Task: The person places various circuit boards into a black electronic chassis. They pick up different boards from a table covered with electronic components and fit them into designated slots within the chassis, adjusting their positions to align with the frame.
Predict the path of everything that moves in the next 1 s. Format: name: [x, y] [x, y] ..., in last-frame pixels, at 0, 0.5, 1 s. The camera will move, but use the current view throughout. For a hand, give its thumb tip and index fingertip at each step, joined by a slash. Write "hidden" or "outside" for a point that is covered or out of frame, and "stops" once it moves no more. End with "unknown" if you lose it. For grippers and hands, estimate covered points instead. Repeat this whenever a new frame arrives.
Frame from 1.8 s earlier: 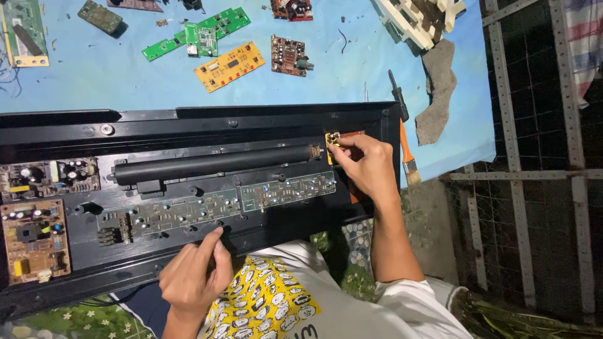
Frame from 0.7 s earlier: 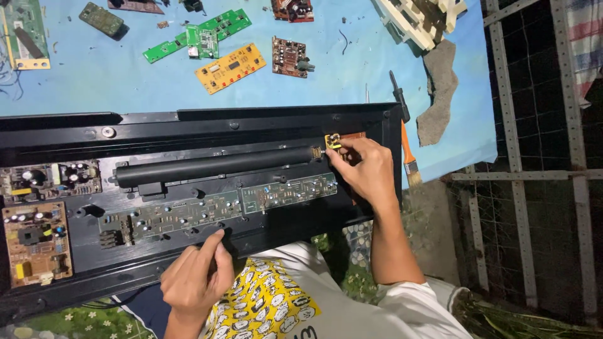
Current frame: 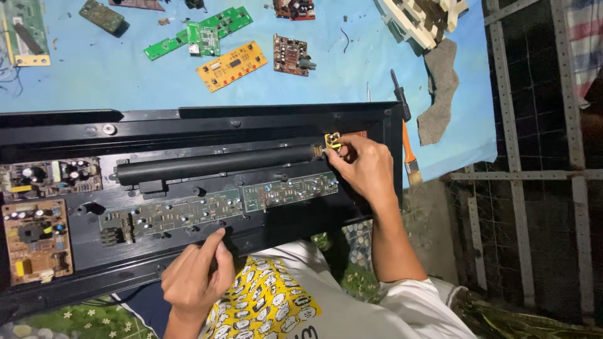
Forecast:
left hand: [213, 240]/[217, 230] [211, 240]/[215, 230] [197, 253]/[198, 240]

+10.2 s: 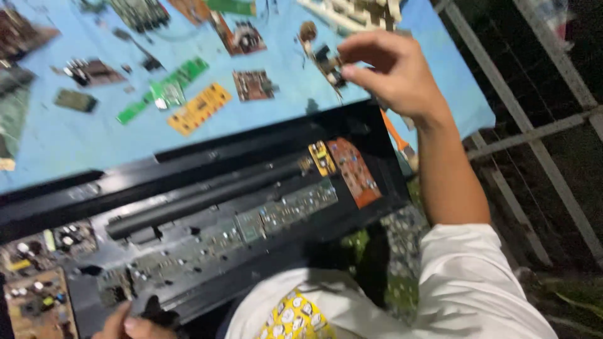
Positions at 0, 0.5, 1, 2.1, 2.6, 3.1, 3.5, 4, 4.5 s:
tan circuit board with metal ports: [326, 64] [348, 193] [339, 207] [369, 162] [300, 213] [275, 251] [284, 265] [287, 269] [289, 278]
small potentiometer with black knob: hidden [333, 181] [322, 198] [362, 146] [303, 186] [282, 220] [296, 235] [300, 239] [301, 248]
left hand: [136, 317]/[129, 310] [101, 313]/[126, 313] [103, 335]/[97, 322] [109, 335]/[105, 320] [245, 286]/[215, 250] [246, 261]/[278, 269] [257, 243]/[291, 253] [266, 256]/[285, 277] [261, 263]/[291, 318]
right hand: [346, 77]/[341, 51] [371, 197]/[364, 185] [360, 210]/[350, 197] [385, 180]/[393, 165] [315, 243]/[336, 231] [315, 237]/[315, 229] [312, 241]/[306, 231] [307, 255]/[303, 236] [302, 251]/[298, 233]

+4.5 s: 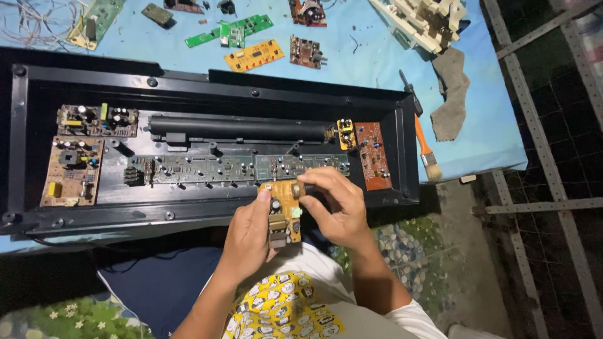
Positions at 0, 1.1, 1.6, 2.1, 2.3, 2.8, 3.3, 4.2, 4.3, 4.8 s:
tan circuit board with metal ports: [282, 213] [300, 211] [256, 207] [259, 210] [263, 208] [277, 218] [278, 220] [278, 218] stops
small potentiometer with black knob: [300, 190] [309, 195] [301, 201] [312, 190] [312, 191] [310, 192] [322, 187] [307, 178] [301, 183] [298, 188]
left hand: [262, 188]/[274, 246] [302, 226]/[288, 211] [232, 200]/[246, 232] [231, 194]/[264, 238] [235, 195]/[265, 240] [254, 199]/[274, 253] [256, 198]/[274, 255] [260, 200]/[269, 245] [261, 198]/[269, 244] [261, 199]/[268, 238]
right hand: [300, 197]/[300, 179] [316, 204]/[313, 200] [298, 207]/[297, 194] [310, 199]/[311, 179] [303, 203]/[298, 186] [320, 187]/[308, 164] [325, 177]/[306, 150] [309, 186]/[304, 168] [302, 191]/[299, 173] [299, 195]/[296, 183]

